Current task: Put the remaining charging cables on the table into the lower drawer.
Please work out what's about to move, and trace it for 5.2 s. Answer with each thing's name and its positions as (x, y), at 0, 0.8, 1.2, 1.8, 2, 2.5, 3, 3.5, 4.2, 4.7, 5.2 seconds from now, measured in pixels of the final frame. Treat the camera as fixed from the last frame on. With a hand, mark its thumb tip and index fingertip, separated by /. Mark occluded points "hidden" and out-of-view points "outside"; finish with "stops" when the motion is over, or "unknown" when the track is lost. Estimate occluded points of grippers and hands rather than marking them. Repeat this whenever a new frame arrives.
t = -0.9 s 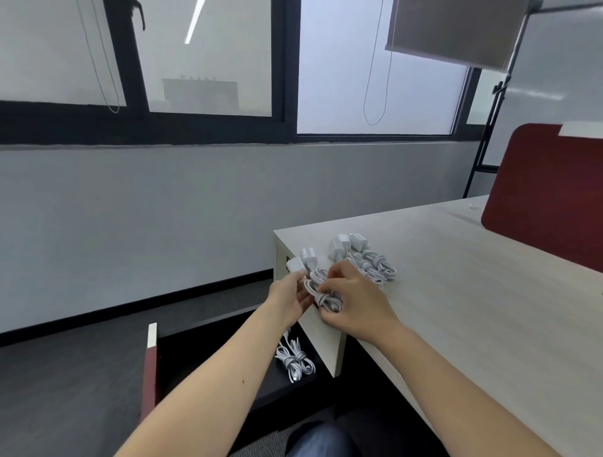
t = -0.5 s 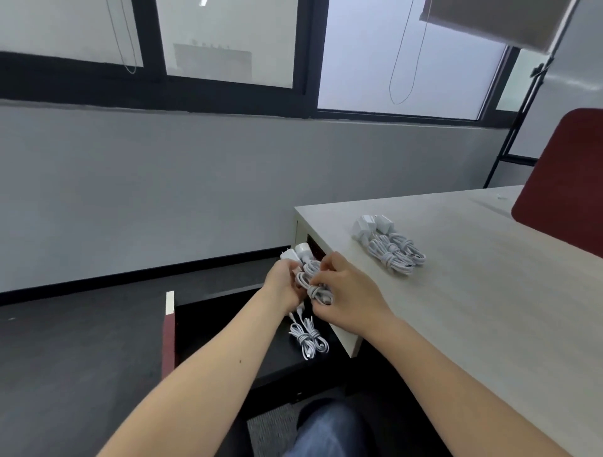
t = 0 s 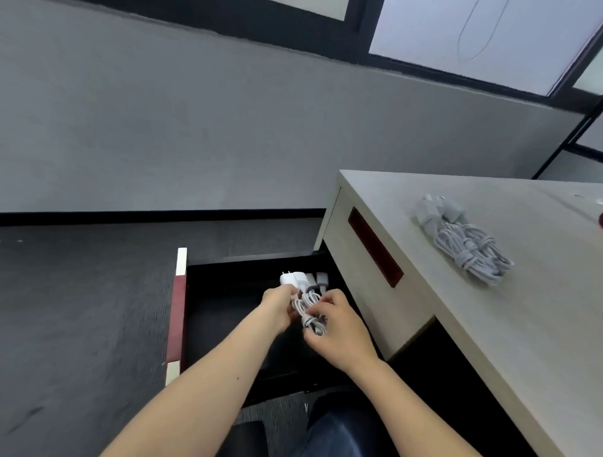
pair of white chargers with coiled cables: (456, 243) (456, 243) (456, 243) (456, 243) (456, 243) (449, 231) (444, 244) (400, 255) (283, 304) (270, 314) (271, 316)
left hand: (297, 296)/(300, 293) (280, 298)/(273, 290) (275, 299)/(282, 291) (295, 254)/(307, 247) (340, 237)/(355, 229) (406, 247)/(422, 240) (402, 246)/(401, 246) (384, 246)/(396, 249) (271, 296)/(277, 294) (261, 304)/(262, 306) (257, 301)/(255, 290)
right hand: (306, 327)/(305, 312) (288, 321)/(297, 323) (299, 316)/(301, 316) (338, 272)/(325, 264) (397, 233)/(381, 224) (459, 260)/(467, 227) (444, 271)/(451, 234) (409, 287)/(405, 242) (281, 330)/(285, 305) (276, 330)/(276, 308) (285, 324)/(279, 314)

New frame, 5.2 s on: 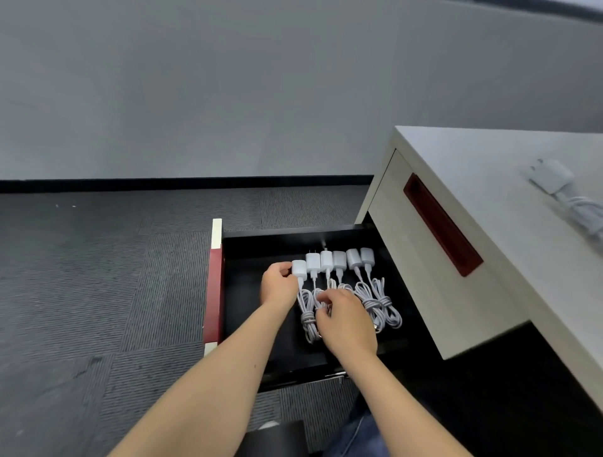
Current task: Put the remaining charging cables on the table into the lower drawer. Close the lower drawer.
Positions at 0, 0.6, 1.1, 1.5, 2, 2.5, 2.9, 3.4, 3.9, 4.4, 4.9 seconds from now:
single white charger with coiled cable: (575, 203) (575, 203) (582, 209) (576, 213) (524, 199) (326, 247) (284, 290) (287, 293) (304, 287) (304, 287) hidden
black-lined drawer with red handle: (292, 306) (292, 306) (292, 306) (292, 306) (292, 306) (292, 306) (292, 306) (292, 306) (310, 312) (338, 309) (389, 300)
left hand: (293, 278)/(291, 265) (335, 224)/(340, 213) (555, 205)/(552, 187) (555, 207)/(574, 206) (517, 187)/(532, 191) (316, 229)/(326, 226) (280, 274)/(288, 273) (280, 256)/(280, 273) (273, 230)/(244, 222) (308, 250)/(297, 267) (383, 257)/(373, 272)
right hand: (324, 305)/(317, 294) (392, 253)/(381, 233) outside outside (565, 227)/(577, 208) (329, 290)/(331, 264) (282, 321)/(283, 295) (275, 316)/(286, 306) (306, 306)/(309, 305) (350, 302)/(341, 302) (381, 330)/(370, 328)

